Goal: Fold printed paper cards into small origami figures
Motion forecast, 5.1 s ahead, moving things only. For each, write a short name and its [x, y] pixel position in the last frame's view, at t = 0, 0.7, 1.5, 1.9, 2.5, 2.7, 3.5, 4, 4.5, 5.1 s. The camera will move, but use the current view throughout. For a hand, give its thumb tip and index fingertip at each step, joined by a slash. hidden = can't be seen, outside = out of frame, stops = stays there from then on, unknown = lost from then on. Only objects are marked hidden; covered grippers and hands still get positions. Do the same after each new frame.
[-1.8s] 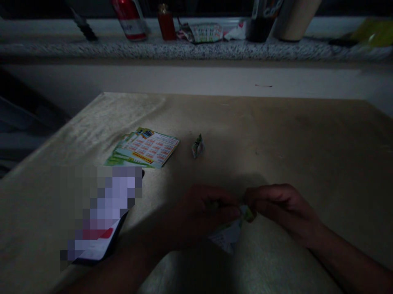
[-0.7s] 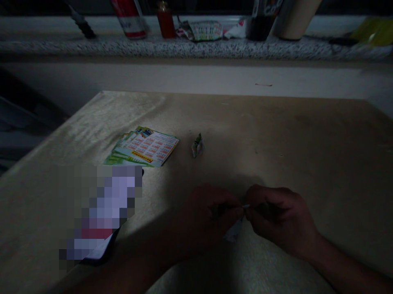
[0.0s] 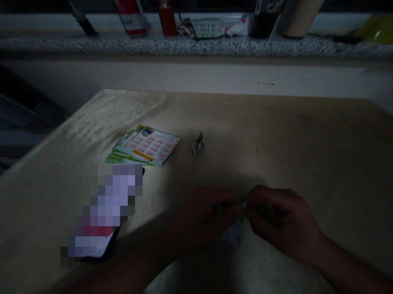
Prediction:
partly folded printed paper card: [235, 227] [240, 226] [243, 226] [239, 215] [251, 187] [250, 188] [259, 189] [251, 208] [243, 220] [249, 212]
left hand: [243, 210]/[241, 223] [246, 211]/[241, 228] [245, 210]/[236, 225] [240, 196]/[233, 210] [236, 199]/[236, 200] [237, 198]/[237, 203] [242, 202]/[249, 203] [237, 211]/[233, 218] [245, 209]/[233, 222] [245, 215]/[235, 226]
right hand: [249, 212]/[256, 221] [252, 207]/[260, 222] [251, 212]/[266, 224] [246, 211]/[254, 218] [256, 188]/[264, 207] [255, 188]/[263, 208] [247, 197]/[248, 215] [262, 188]/[261, 205] [249, 199]/[262, 217] [253, 192]/[260, 211]

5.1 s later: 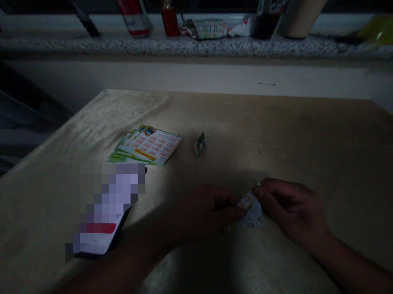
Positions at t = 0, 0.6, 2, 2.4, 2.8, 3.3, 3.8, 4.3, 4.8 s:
partly folded printed paper card: [250, 212] [251, 209] [261, 198] [261, 193] [261, 185] [263, 182] [265, 190] stops
left hand: [247, 213]/[237, 224] [245, 215]/[240, 226] [238, 206]/[233, 206] [236, 202]/[214, 206] [236, 201]/[228, 210] [246, 208]/[246, 220] [246, 211]/[250, 231] [247, 211]/[247, 233] [252, 212]/[257, 232]
right hand: [254, 191]/[262, 210] [256, 191]/[260, 206] [272, 181]/[270, 194] unknown

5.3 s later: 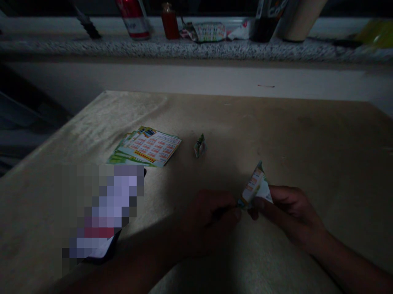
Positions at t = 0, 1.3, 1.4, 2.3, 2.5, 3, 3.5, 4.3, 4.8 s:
partly folded printed paper card: [255, 188] [246, 202] [245, 201] [250, 201] [247, 209] [255, 213] [262, 224] [246, 188] [254, 196]
left hand: [243, 213]/[246, 230] [242, 206]/[248, 188] [242, 207]/[250, 187] [233, 194]/[241, 190] [236, 187]/[237, 184] [238, 194]/[245, 192] [247, 205]/[251, 204] [232, 189]/[233, 186] [238, 212]/[240, 181]
right hand: [254, 205]/[254, 218] [240, 217]/[235, 199] [241, 216]/[234, 193] [254, 208]/[246, 183] [255, 213]/[246, 197] [257, 208]/[251, 201] [249, 211]/[252, 194] [260, 197]/[271, 174] [261, 209]/[256, 204]

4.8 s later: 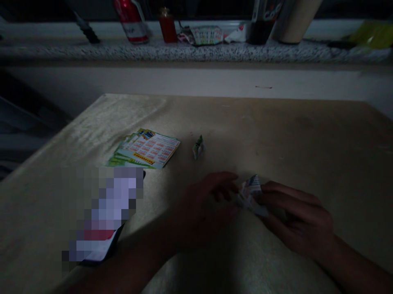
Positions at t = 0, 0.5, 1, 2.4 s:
partly folded printed paper card: [252, 196] [248, 209] [246, 206] [246, 203]
left hand: [236, 213]/[238, 182] [236, 223]/[247, 221] [236, 214]/[243, 213] [240, 201]/[241, 207]
right hand: [259, 210]/[253, 204] [260, 226]/[253, 222] [258, 212]/[253, 216] [256, 204]/[256, 212]

